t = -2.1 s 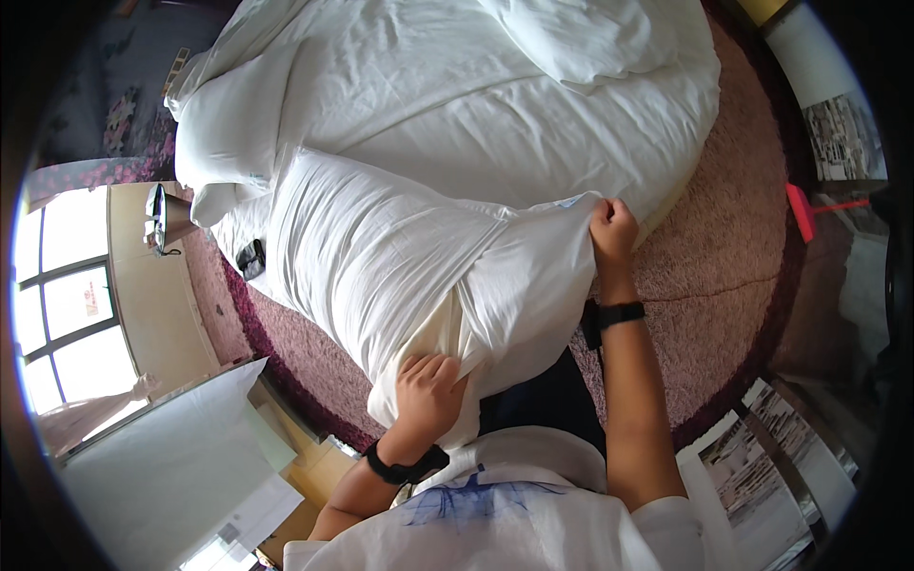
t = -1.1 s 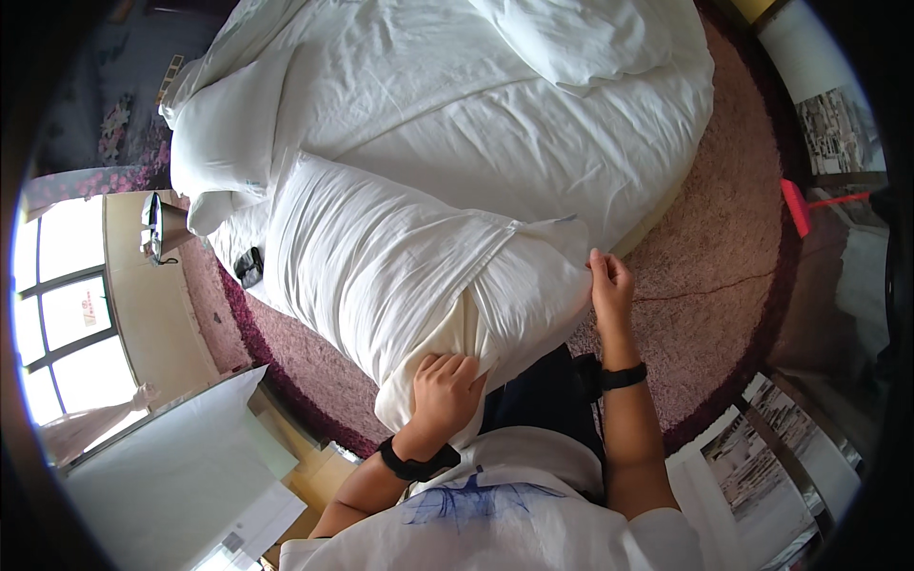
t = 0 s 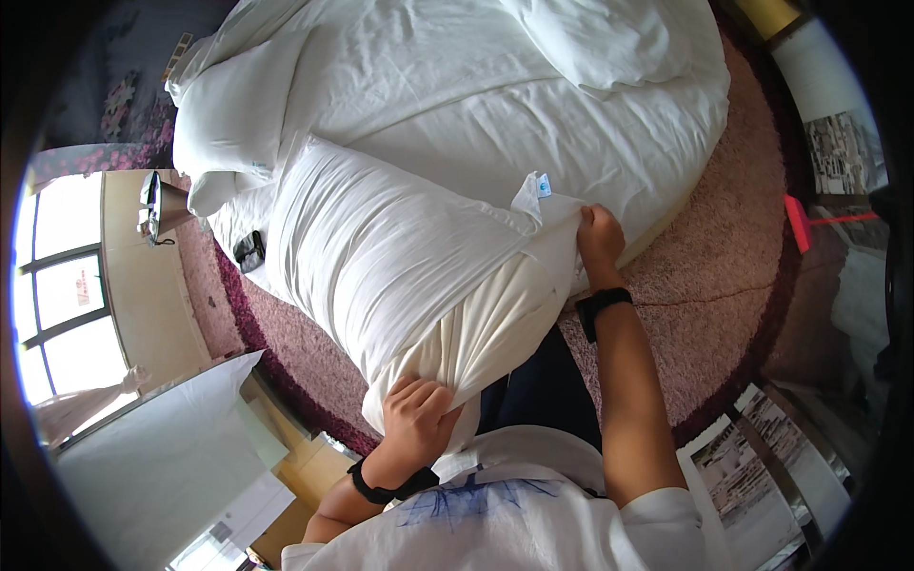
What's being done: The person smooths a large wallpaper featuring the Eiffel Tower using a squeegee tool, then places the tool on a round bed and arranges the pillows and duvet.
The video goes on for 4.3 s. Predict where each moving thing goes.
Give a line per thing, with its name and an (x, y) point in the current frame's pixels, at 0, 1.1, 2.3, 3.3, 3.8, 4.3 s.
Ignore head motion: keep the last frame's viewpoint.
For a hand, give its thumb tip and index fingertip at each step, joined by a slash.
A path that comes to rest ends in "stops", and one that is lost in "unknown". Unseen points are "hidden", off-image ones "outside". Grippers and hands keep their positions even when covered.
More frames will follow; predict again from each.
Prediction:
white pillowcase: (393, 257) (401, 242) (399, 238) (344, 270) (351, 271) (345, 285)
cream pillow insert: (483, 328) (526, 342) (529, 331) (550, 266) (571, 269) (579, 290)
left hand: (460, 406)/(441, 410) (509, 239)/(505, 217) (481, 234)/(479, 228) (366, 290)/(361, 281) (393, 303)/(385, 294) (412, 297)/(405, 286)
right hand: (586, 208)/(588, 218) (552, 278)/(574, 261) (546, 305)/(549, 302) (618, 300)/(618, 298) (502, 295)/(508, 269) (511, 321)/(513, 326)

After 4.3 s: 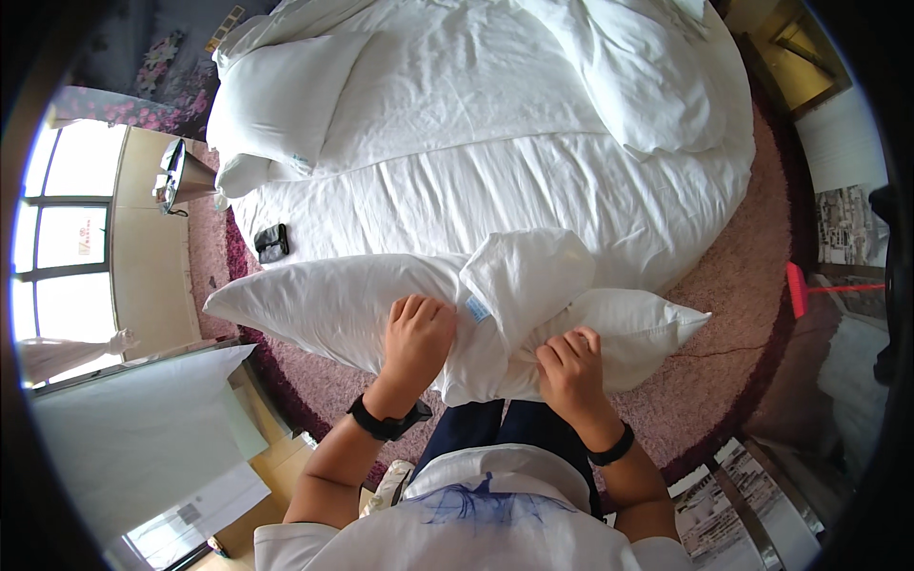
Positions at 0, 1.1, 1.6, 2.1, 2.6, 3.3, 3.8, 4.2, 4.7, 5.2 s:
white pillowcase: (388, 300) (471, 315) (479, 311) (477, 328) (478, 328) (493, 326) (495, 337) (480, 328) (481, 321) (462, 342)
cream pillow insert: (607, 335) (656, 353) (657, 357) (658, 363) (648, 363) (640, 303) (635, 301) (631, 307) (621, 317) (600, 323)
left hand: (453, 321)/(448, 311) (458, 384)/(453, 383) (518, 339)/(505, 334) (510, 335)/(499, 333) (490, 355)/(477, 362) (509, 326)/(493, 318) (493, 319)/(481, 327) (545, 324)/(521, 324) (486, 328)/(474, 343) (450, 336)/(440, 339)
right hand: (543, 356)/(545, 360) (598, 403)/(597, 402) (617, 371)/(630, 352) (598, 340)/(614, 317) (547, 344)/(547, 342) (604, 303)/(622, 290) (610, 303)/(604, 290) (610, 289)/(604, 276) (638, 289)/(637, 289) (627, 297)/(628, 290)

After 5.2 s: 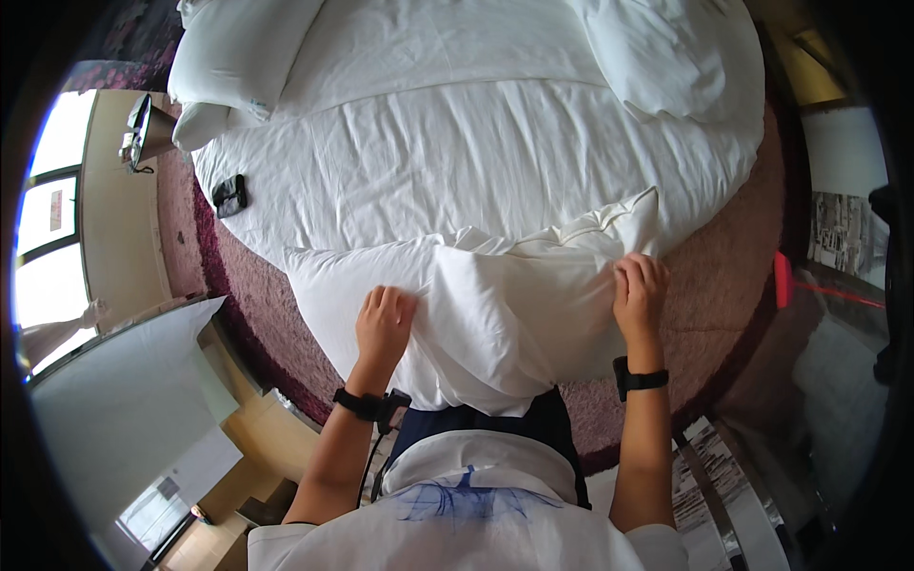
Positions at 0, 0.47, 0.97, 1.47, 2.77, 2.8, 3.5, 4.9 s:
white pillowcase: (426, 307) (405, 299) (398, 310) (424, 309) (401, 295) (402, 295) (403, 291) (391, 259)
cream pillow insert: (583, 297) (579, 274) (571, 284) (581, 274) (595, 276) (596, 277) (604, 275) (571, 238)
left hand: (413, 300)/(401, 303) (464, 306)/(438, 314) (420, 340)/(407, 337) (431, 255)/(422, 257) (382, 286)/(378, 286) (376, 285)/(373, 284) (382, 308)/(354, 298) (418, 309)/(393, 303)
right hand: (615, 272)/(618, 264) (554, 289)/(558, 282) (571, 293)/(572, 295) (531, 272)/(527, 255) (556, 321)/(558, 322) (557, 321)/(559, 321) (557, 315)/(559, 313) (552, 300)/(560, 275)

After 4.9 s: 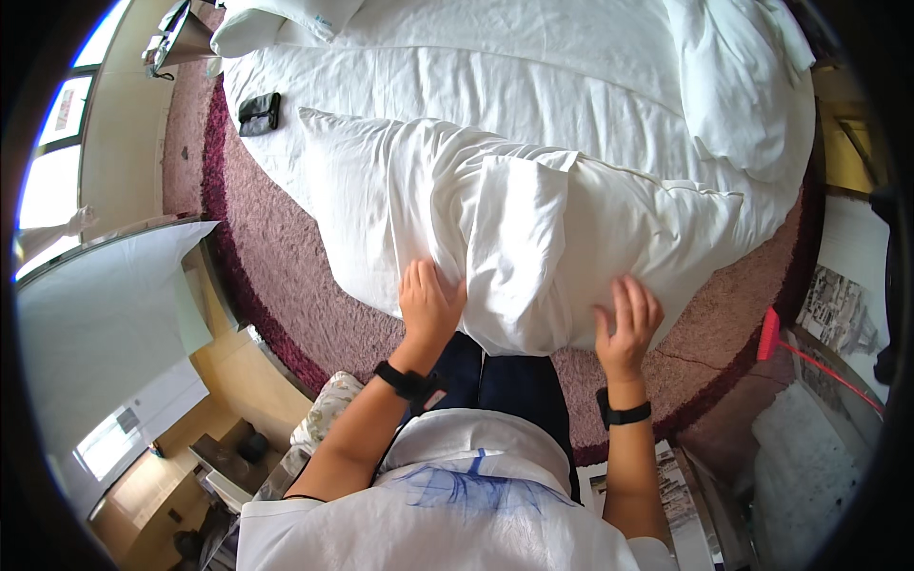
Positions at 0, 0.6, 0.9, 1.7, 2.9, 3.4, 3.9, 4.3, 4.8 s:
white pillowcase: (443, 221) (448, 214) (458, 207) (450, 212) (434, 224) (451, 220) (432, 252) (420, 254) (436, 247)
cream pillow insert: (636, 250) (638, 233) (648, 222) (634, 239) (637, 226) (650, 233) (629, 271) (625, 274) (628, 267)
left hand: (458, 280)/(436, 269) (454, 266)/(442, 275) (392, 229)/(381, 235) (456, 299)/(435, 301) (413, 252)/(390, 229) (442, 192)/(429, 192) (345, 259)/(339, 258) (394, 258)/(372, 229) (439, 204)/(421, 184)
right hand: (600, 302)/(615, 281) (585, 268)/(585, 256) (611, 231)/(608, 223) (576, 305)/(578, 291) (603, 273)/(609, 250) (584, 198)/(582, 190) (590, 318)/(591, 318) (566, 301)/(570, 280) (567, 235)/(567, 231)

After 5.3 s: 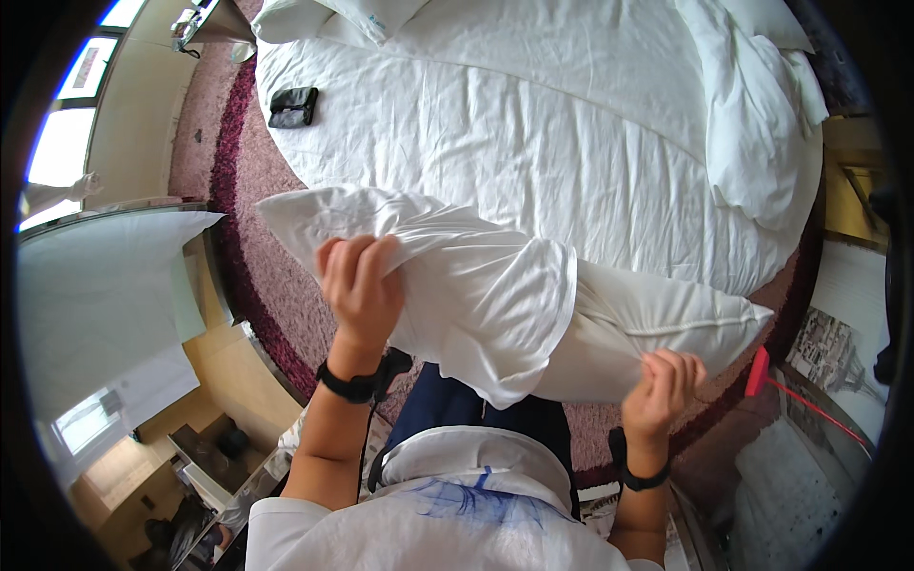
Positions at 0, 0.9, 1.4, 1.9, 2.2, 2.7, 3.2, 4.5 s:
white pillowcase: (450, 278) (480, 196) (481, 197) (494, 203) (489, 201) (493, 205) (486, 197) (467, 200)
cream pillow insert: (643, 335) (640, 262) (638, 264) (654, 276) (648, 280) (642, 279) (637, 269) (640, 284)
left hand: (385, 251)/(392, 239) (457, 275)/(437, 255) (461, 291)/(448, 282) (507, 317)/(480, 286) (501, 299)/(488, 293) (472, 289)/(460, 285) (423, 278)/(413, 267) (419, 196)/(395, 169)
right hand: (651, 358)/(648, 357) (572, 294)/(579, 269) (560, 297)/(558, 292) (555, 339)/(563, 323) (571, 317)/(574, 311) (591, 331)/(590, 330) (594, 329)/(593, 328) (603, 256)/(603, 253)

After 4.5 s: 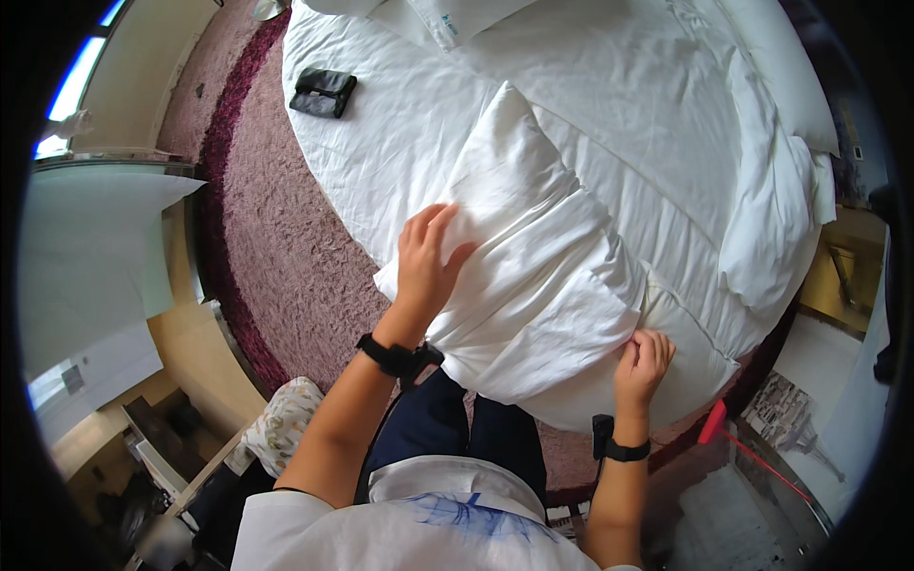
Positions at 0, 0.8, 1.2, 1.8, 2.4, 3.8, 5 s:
white pillowcase: (521, 264) (496, 291) (506, 297) (510, 305) (498, 318) (481, 229) (486, 255)
cream pillow insert: (657, 368) (669, 384) (667, 390) (671, 396) (662, 401) (615, 350) (598, 371)
left hand: (469, 245)/(452, 211) (350, 210)/(350, 212) (412, 254)/(395, 237) (469, 297)/(466, 298) (363, 247)/(361, 256) (500, 306)/(488, 301) (471, 374)/(473, 363)
right hand: (632, 339)/(633, 338) (610, 392)/(614, 394) (595, 403)/(600, 405) (621, 371)/(635, 362) (641, 396)/(640, 400) (575, 322)/(573, 320) (560, 345)/(565, 336)

